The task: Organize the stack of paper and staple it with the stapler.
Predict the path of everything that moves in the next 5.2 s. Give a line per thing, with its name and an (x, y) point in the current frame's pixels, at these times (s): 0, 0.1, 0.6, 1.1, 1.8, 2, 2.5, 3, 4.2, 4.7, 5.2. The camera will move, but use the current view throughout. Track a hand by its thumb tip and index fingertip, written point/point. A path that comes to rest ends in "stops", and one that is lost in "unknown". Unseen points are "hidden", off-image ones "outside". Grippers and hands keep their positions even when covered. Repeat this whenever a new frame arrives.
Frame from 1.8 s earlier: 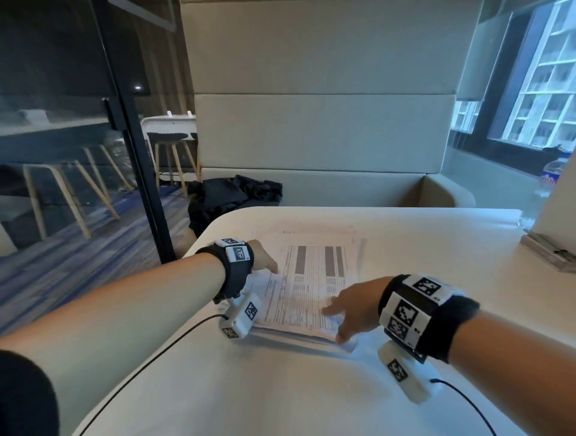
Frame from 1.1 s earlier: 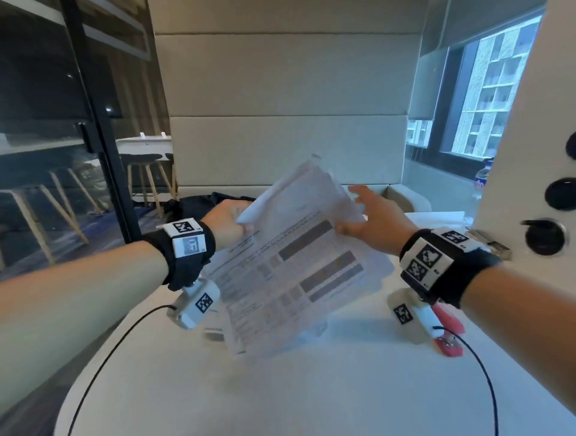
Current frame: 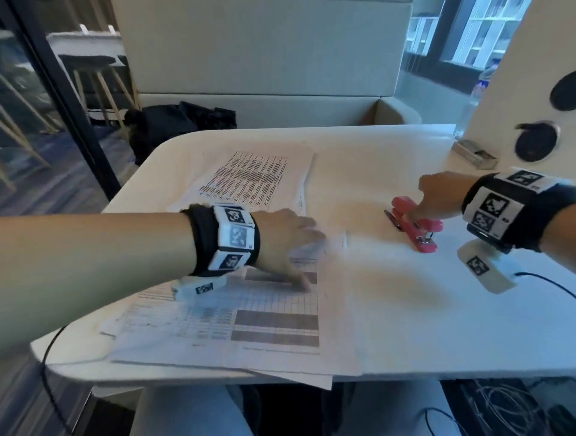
red stapler: (413, 225) (414, 226) (368, 244) (355, 265) (343, 269) (335, 273) (330, 274) (330, 284) (367, 271) (357, 263) (353, 265)
left hand: (313, 289)/(325, 233) (319, 301)/(331, 238) (320, 289)/(324, 227) (324, 304)/(325, 225) (329, 305)/(329, 229) (331, 305)/(333, 234) (330, 306)/(337, 238) (327, 307)/(338, 239) (313, 309)/(328, 225) (326, 314)/(314, 270) (323, 275)/(325, 280)
right hand: (403, 216)/(429, 208) (398, 219)/(425, 225) (360, 240)/(361, 237) (341, 269)/(347, 257) (332, 273)/(334, 257) (333, 272)/(321, 254) (323, 279)/(310, 256) (323, 278)/(318, 264) (324, 279)/(335, 256) (332, 289)/(341, 258) (334, 295)/(339, 258)

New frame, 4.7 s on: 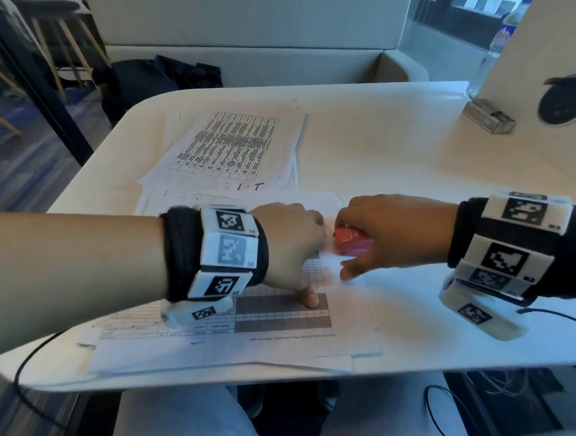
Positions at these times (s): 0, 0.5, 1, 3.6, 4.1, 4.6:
left hand: (326, 305)/(313, 253) (323, 261)/(325, 266) (326, 264)/(329, 262) unknown

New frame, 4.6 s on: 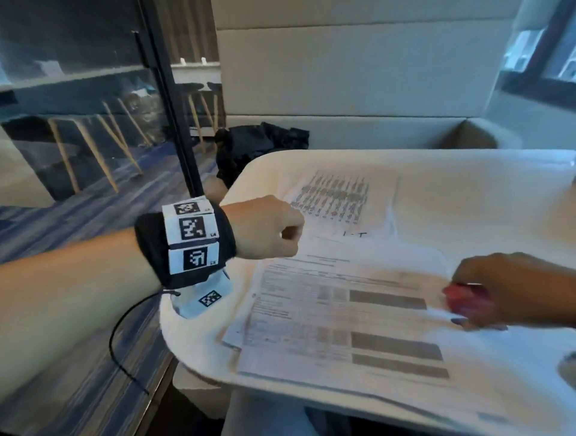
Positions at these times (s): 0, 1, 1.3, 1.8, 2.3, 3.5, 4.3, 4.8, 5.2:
red stapler: hidden (478, 284) (457, 279) (445, 277) (442, 277) (429, 277) (430, 277) (461, 286) (470, 284)

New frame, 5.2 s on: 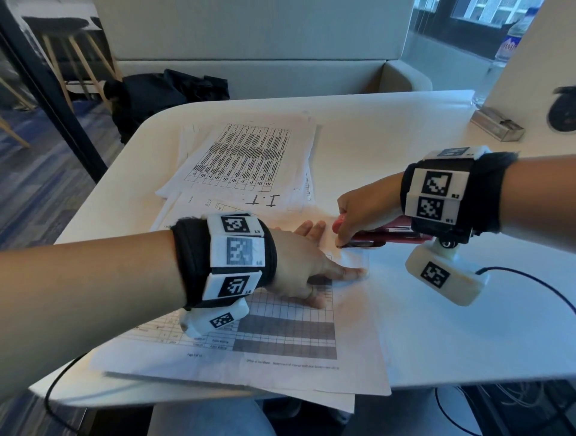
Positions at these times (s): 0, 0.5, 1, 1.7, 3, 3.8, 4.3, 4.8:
red stapler: (378, 234) (340, 231) (380, 234) (341, 230) (366, 227) (362, 230) stops
left hand: (324, 300)/(366, 266) (326, 300)/(369, 268) (325, 298)/(368, 267) (326, 301)/(368, 270) (329, 297)/(350, 254) (337, 250)/(335, 250) (310, 234)/(304, 235) unknown
right hand: (335, 243)/(350, 229) (333, 242)/(336, 221) (334, 243)/(356, 234) (329, 240)/(337, 215) (349, 233)/(334, 220) (370, 257)/(337, 257) (358, 263)/(339, 260) unknown

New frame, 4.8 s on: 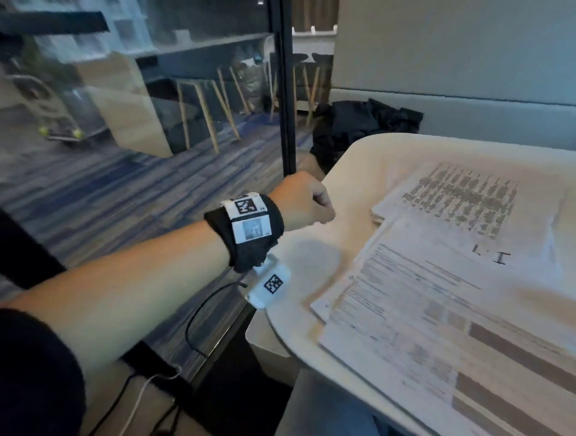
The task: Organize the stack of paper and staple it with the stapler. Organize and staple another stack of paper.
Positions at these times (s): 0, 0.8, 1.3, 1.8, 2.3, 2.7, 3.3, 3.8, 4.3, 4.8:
printed paper stack with gray table bars: (459, 337) (459, 337) (459, 337) (459, 337) (459, 337) (427, 340) (468, 264) outside outside outside

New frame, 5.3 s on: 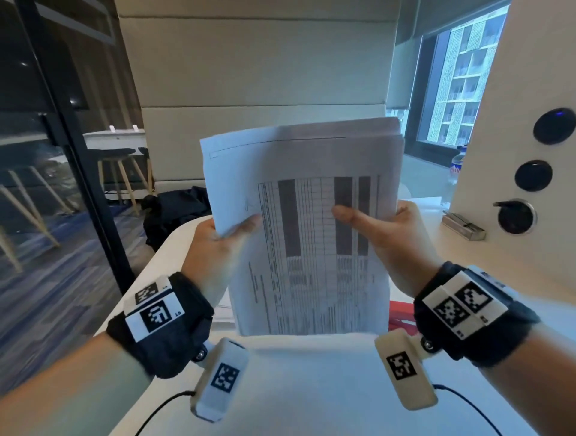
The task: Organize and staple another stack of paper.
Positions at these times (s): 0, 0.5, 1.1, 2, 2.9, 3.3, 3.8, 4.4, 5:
printed paper stack with gray table bars: (306, 234) (308, 257) (301, 279) (333, 286) (332, 300) (289, 268) (298, 234) (408, 212) (415, 254)
red stapler: (402, 318) (402, 318) (390, 261) (332, 132) (375, 144) (389, 310) (377, 336) stops
left hand: (261, 217)/(263, 205) (275, 264)/(273, 253) (254, 254)/(263, 247) (296, 259)/(306, 272) (279, 264)/(289, 281) (237, 234)/(245, 246) (249, 218)/(260, 220) (305, 249)/(306, 255) (261, 297)/(265, 276)
right hand: (339, 212)/(340, 200) (333, 293)/(332, 266) (383, 258)/(387, 270) (333, 100)/(315, 126) (369, 120)/(373, 129) (356, 279)/(376, 298) (340, 328)/(336, 304) (427, 250)/(422, 249) (432, 258)/(445, 275)

